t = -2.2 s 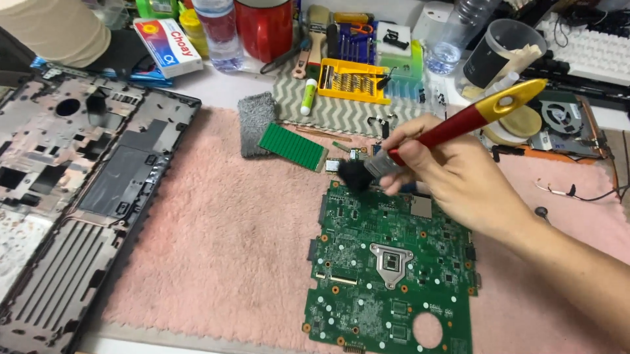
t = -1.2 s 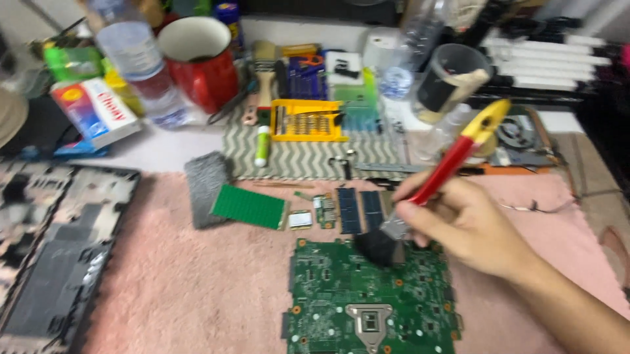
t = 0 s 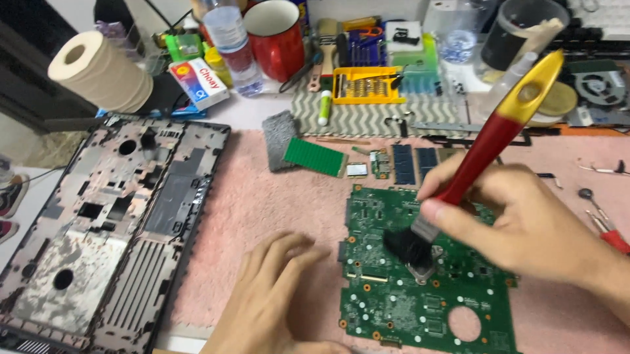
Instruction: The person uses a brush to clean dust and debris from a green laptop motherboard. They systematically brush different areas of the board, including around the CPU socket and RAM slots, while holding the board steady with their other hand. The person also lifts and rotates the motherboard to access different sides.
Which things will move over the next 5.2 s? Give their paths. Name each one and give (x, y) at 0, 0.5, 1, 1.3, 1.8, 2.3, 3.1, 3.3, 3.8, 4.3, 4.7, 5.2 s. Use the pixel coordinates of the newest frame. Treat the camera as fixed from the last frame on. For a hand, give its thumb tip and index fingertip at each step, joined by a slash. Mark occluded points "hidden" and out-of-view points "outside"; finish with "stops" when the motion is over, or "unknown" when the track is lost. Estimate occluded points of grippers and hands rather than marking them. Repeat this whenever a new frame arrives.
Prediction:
red and yellow handled brush: (472, 165) (462, 182) (496, 213) (421, 274) (380, 302) (380, 285) (411, 290) (416, 287) (439, 306) (449, 312) (460, 307) (520, 324)
left hand: (348, 353)/(327, 251) (361, 350)/(343, 225) outside/(341, 222) outside/(337, 233) outside/(340, 249) outside/(344, 264) outside/(343, 265) outside/(345, 267) outside/(351, 263) outside/(353, 263) outside/(354, 263) outside/(356, 259)
right hand: (430, 215)/(416, 206) (411, 239)/(403, 206) (417, 251)/(414, 230) (369, 301)/(370, 284) (353, 328)/(361, 325) (357, 308)/(360, 305) (368, 316)/(367, 301) (384, 310)/(383, 302) (394, 315)/(398, 321) (419, 323)/(412, 327) (433, 325)/(427, 337) (451, 323)/(450, 331)

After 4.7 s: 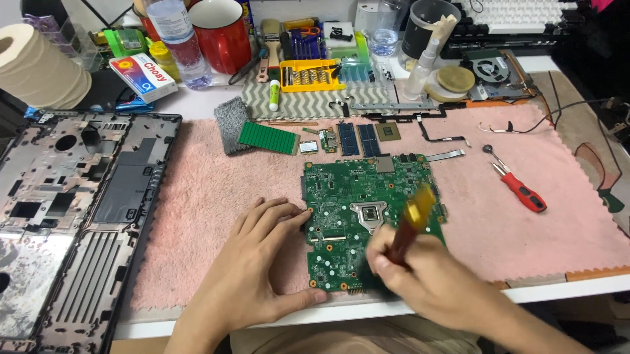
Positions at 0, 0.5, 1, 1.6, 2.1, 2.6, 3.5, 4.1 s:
red and yellow handled brush: (403, 239) (446, 241) (443, 250) (445, 251) (485, 250) (498, 248) (552, 275) (576, 240)
right hand: (382, 257)/(380, 271) (397, 251)/(397, 261) (420, 257)/(416, 267) (404, 255)/(407, 266) (450, 250)/(450, 264) (460, 252)/(458, 267) (483, 274)/(458, 273) (498, 251)/(484, 244)

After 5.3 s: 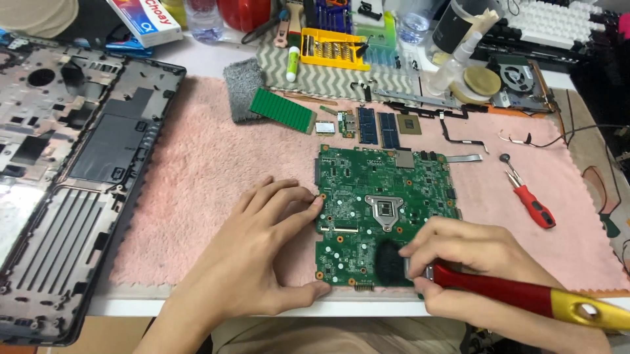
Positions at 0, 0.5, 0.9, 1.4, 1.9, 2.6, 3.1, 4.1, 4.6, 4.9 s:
red and yellow handled brush: (502, 288) (510, 295) (416, 262) (423, 246) (525, 230) (579, 307) (615, 309) (532, 213) (486, 206) (385, 207)
left hand: (331, 293)/(325, 203) (329, 293)/(324, 204) (329, 294)/(325, 204) (328, 292)/(324, 204) (331, 290)/(332, 201) (321, 288)/(329, 201) (320, 292)/(328, 199) (311, 269)/(322, 172) (331, 295)/(323, 171) (334, 300)/(324, 169)
right hand: (416, 285)/(407, 284) (431, 297)/(438, 299) (345, 273)/(350, 266) (348, 261)/(354, 258) (441, 244)/(448, 242) (483, 289)/(493, 293) (536, 314)/(538, 315) (458, 230)/(457, 226) (419, 229)/(421, 224) (355, 237)/(360, 234)

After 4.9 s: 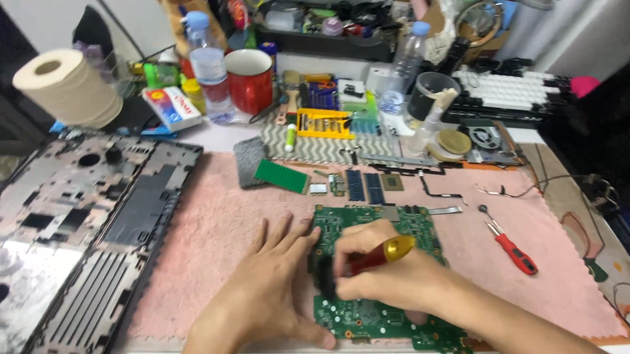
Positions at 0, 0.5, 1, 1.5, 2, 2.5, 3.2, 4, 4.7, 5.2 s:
red and yellow handled brush: (366, 261) (390, 259) (485, 253) (474, 215) (387, 234) (384, 226) (467, 229) (354, 206) (438, 218) (474, 234)
left hand: outside/(316, 228) outside/(317, 228) outside/(317, 229) outside/(315, 227) outside/(314, 225) outside/(313, 224) (327, 353)/(316, 228) (340, 307)/(318, 208) (340, 305)/(320, 205) (337, 316)/(319, 206)
right hand: (342, 289)/(346, 286) (358, 290)/(361, 290) (440, 283)/(443, 285) (408, 238)/(410, 228) (347, 265)/(354, 256) (340, 261)/(346, 253) (415, 256)/(419, 255) (322, 239)/(331, 230) (415, 239)/(427, 238) (443, 249)/(455, 252)

